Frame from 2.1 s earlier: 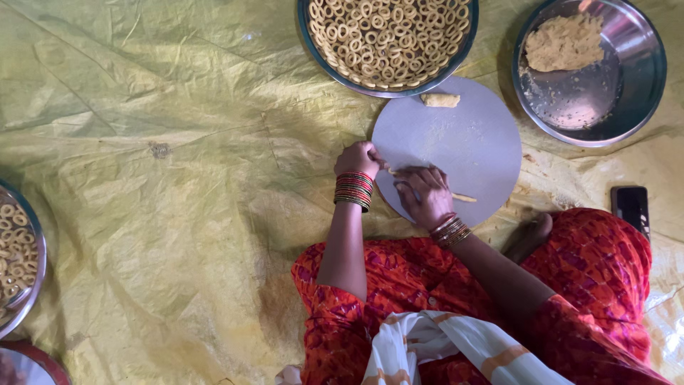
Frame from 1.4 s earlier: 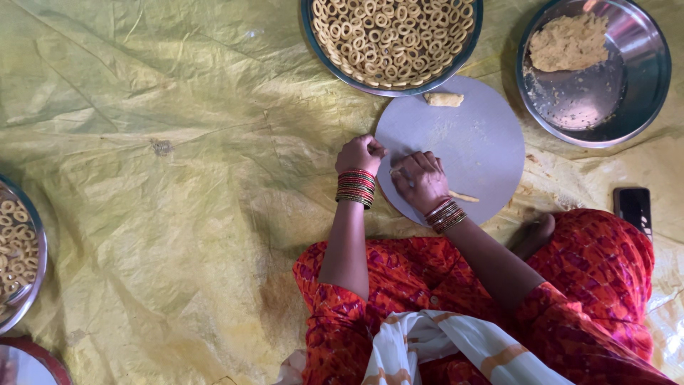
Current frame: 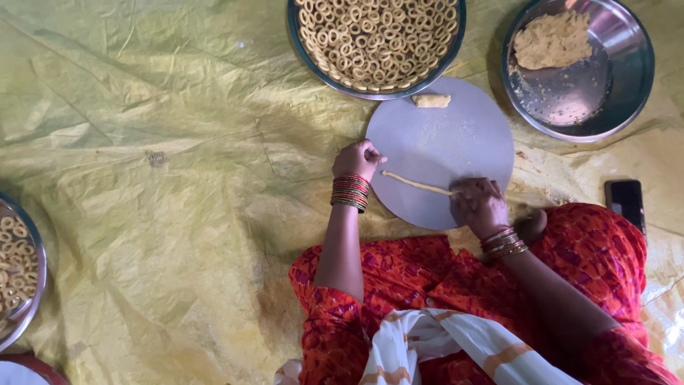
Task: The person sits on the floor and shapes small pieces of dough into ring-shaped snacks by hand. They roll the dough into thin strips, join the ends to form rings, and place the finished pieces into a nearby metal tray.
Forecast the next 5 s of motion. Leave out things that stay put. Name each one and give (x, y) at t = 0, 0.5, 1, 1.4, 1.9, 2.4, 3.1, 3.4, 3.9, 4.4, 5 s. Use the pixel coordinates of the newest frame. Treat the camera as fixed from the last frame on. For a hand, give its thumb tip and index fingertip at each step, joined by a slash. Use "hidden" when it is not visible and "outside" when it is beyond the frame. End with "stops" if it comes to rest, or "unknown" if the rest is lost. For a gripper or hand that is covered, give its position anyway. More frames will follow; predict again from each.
thin rolled dough strip: (421, 185) (424, 183) (431, 160) (426, 172) (432, 154) (435, 156) (429, 171) (424, 185) (423, 183) (424, 176) (423, 174)
left hand: (386, 159)/(376, 157) (380, 150)/(371, 150) (380, 149)/(371, 152) (379, 146)/(371, 150) (379, 148)/(370, 149) (378, 147)/(370, 148) (373, 145)/(370, 143) (379, 163)/(378, 147) (383, 157)/(383, 151) (392, 151)/(393, 147) (379, 144)/(377, 141)
right hand: (458, 197)/(455, 187) (399, 233)/(414, 186) (394, 157)/(427, 122) (385, 185)/(414, 147) (420, 195)/(453, 157) (377, 159)/(408, 118) (364, 195)/(384, 152) (392, 182)/(417, 141) (407, 181)/(414, 153) (401, 172)/(403, 148) (441, 105)/(440, 97)

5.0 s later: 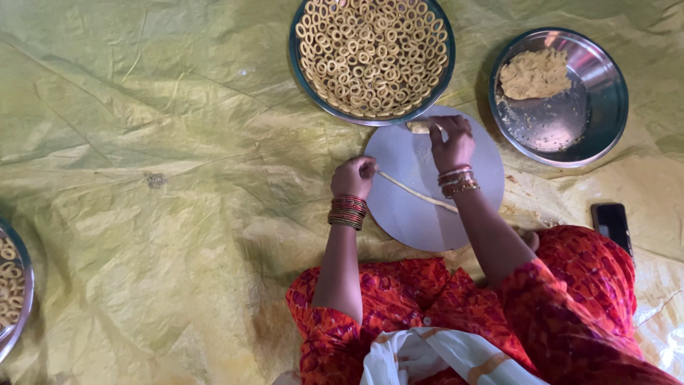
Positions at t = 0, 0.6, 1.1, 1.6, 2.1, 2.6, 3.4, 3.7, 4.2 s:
thin rolled dough strip: (418, 195) (418, 196) (416, 192) (419, 183) (426, 170) (427, 169) (427, 183) (428, 185) (424, 202)
left hand: (375, 165)/(373, 162) (377, 174)/(379, 158) (366, 161)/(363, 155) stops
right hand: (433, 129)/(433, 122) (447, 177)/(447, 151) (400, 231)/(425, 187) (395, 212)/(424, 174) (411, 179)/(446, 149) (413, 175)/(449, 144) (418, 207)/(451, 172) (421, 206)/(453, 171) (425, 246)/(451, 203)

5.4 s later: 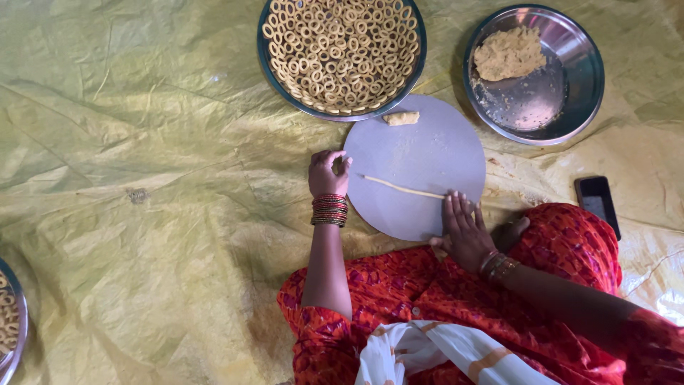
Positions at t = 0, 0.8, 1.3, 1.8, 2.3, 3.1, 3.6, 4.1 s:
thin rolled dough strip: (415, 191) (419, 178) (416, 196) (418, 183) (417, 179) (413, 172) stops
right hand: (427, 237)/(448, 192) (432, 200)/(459, 164) (434, 249)/(453, 202) (410, 205)/(434, 164) (400, 189)/(427, 150) (376, 196)/(401, 153) (374, 182)/(402, 144) (374, 181)/(404, 143)

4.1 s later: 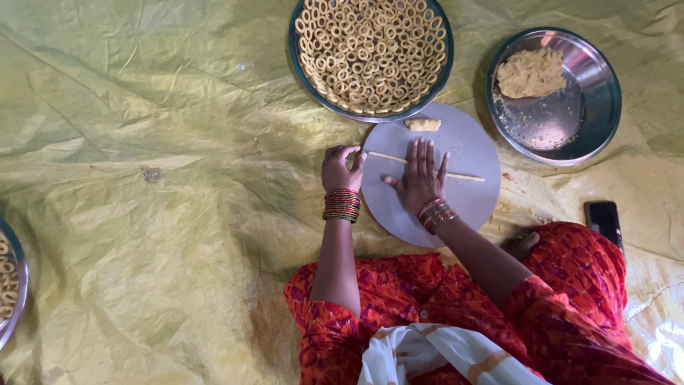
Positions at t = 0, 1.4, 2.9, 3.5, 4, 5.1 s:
thin rolled dough strip: (424, 167) (422, 182) (425, 178) (426, 173) (427, 177) (423, 198)
right hand: (383, 177)/(416, 142) (374, 204)/(401, 164) (362, 227)/(380, 183) (401, 191)/(428, 153) (383, 195)/(408, 154) (379, 227)/(395, 179)

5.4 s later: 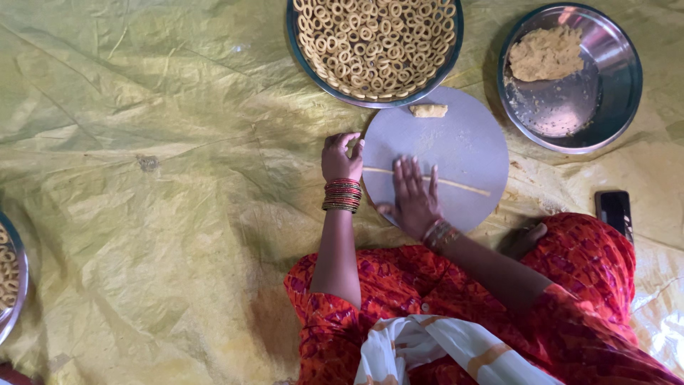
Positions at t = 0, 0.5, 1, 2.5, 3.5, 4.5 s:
thin rolled dough strip: (426, 179) (420, 192) (421, 188) (428, 172) (427, 190) (434, 158)
right hand: (377, 204)/(400, 159) (408, 242)/(431, 194) (407, 236)/(429, 187) (420, 194)/(448, 155) (438, 236)/(460, 191) (451, 181)/(483, 145)

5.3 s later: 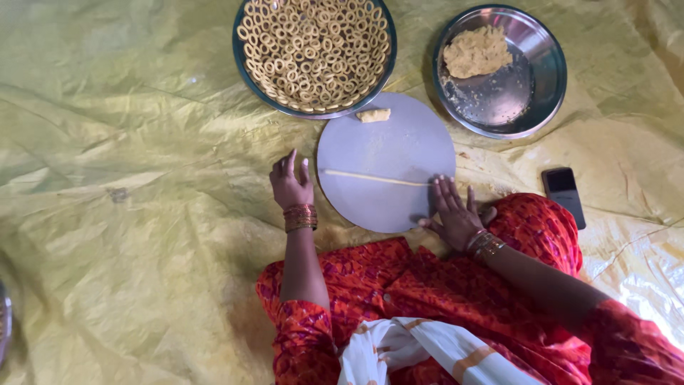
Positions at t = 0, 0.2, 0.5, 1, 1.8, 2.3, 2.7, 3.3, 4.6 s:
thin rolled dough strip: (387, 180) (377, 184) (369, 180) (373, 181) (390, 173) (392, 174) (392, 175) (391, 176) (397, 176)
left hand: (305, 159)/(294, 149) (306, 171)/(296, 157) (313, 181)/(311, 169) (325, 190)/(319, 187) (336, 194)/(336, 187) (338, 194)/(336, 187) (337, 194)/(335, 187) (339, 195)/(337, 189) (347, 198)/(341, 189)
right hand: (418, 217)/(437, 176) (432, 189)/(444, 154) (422, 190)/(422, 171) (414, 176)/(410, 157) (354, 201)/(354, 191) (363, 201)/(358, 193) (357, 206)/(355, 201) (360, 206)/(357, 200) (372, 187)/(362, 175)

